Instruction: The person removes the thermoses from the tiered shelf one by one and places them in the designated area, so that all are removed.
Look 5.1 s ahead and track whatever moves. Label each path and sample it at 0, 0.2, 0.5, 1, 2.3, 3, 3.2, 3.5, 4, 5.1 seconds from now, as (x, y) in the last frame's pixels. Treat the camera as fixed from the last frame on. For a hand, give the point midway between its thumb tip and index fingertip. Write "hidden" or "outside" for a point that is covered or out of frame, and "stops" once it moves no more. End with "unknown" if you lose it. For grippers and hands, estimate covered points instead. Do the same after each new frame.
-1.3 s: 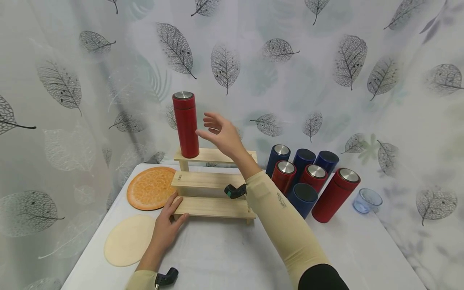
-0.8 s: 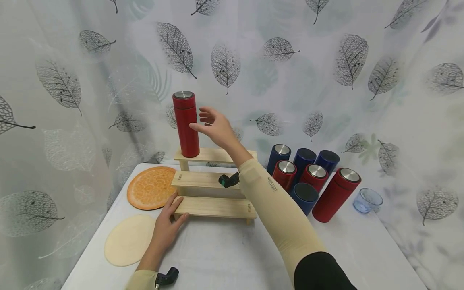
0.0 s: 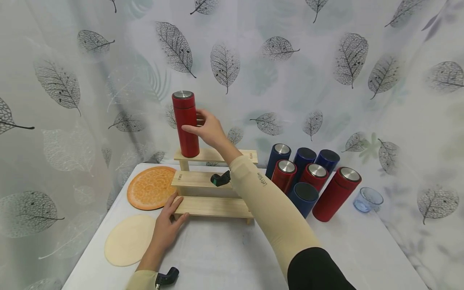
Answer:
red thermos with silver top: (186, 125) (187, 125) (187, 125) (187, 125) (193, 130) (197, 139) (199, 141) (202, 145) (207, 151) (230, 177)
right hand: (188, 117) (188, 118) (187, 119) (188, 119) (194, 124) (198, 134) (201, 137) (205, 140) (209, 146) (233, 172)

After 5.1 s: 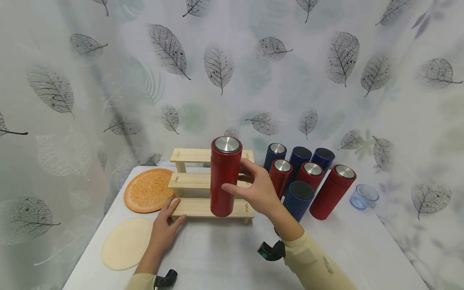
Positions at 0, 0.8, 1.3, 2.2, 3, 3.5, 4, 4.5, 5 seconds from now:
red thermos with silver top: (225, 177) (248, 195) (258, 204) (290, 225) (309, 228) (324, 226) (338, 220) (328, 219) hidden
right hand: (227, 172) (252, 191) (263, 200) (296, 223) (314, 227) (329, 224) (342, 216) (335, 215) unknown

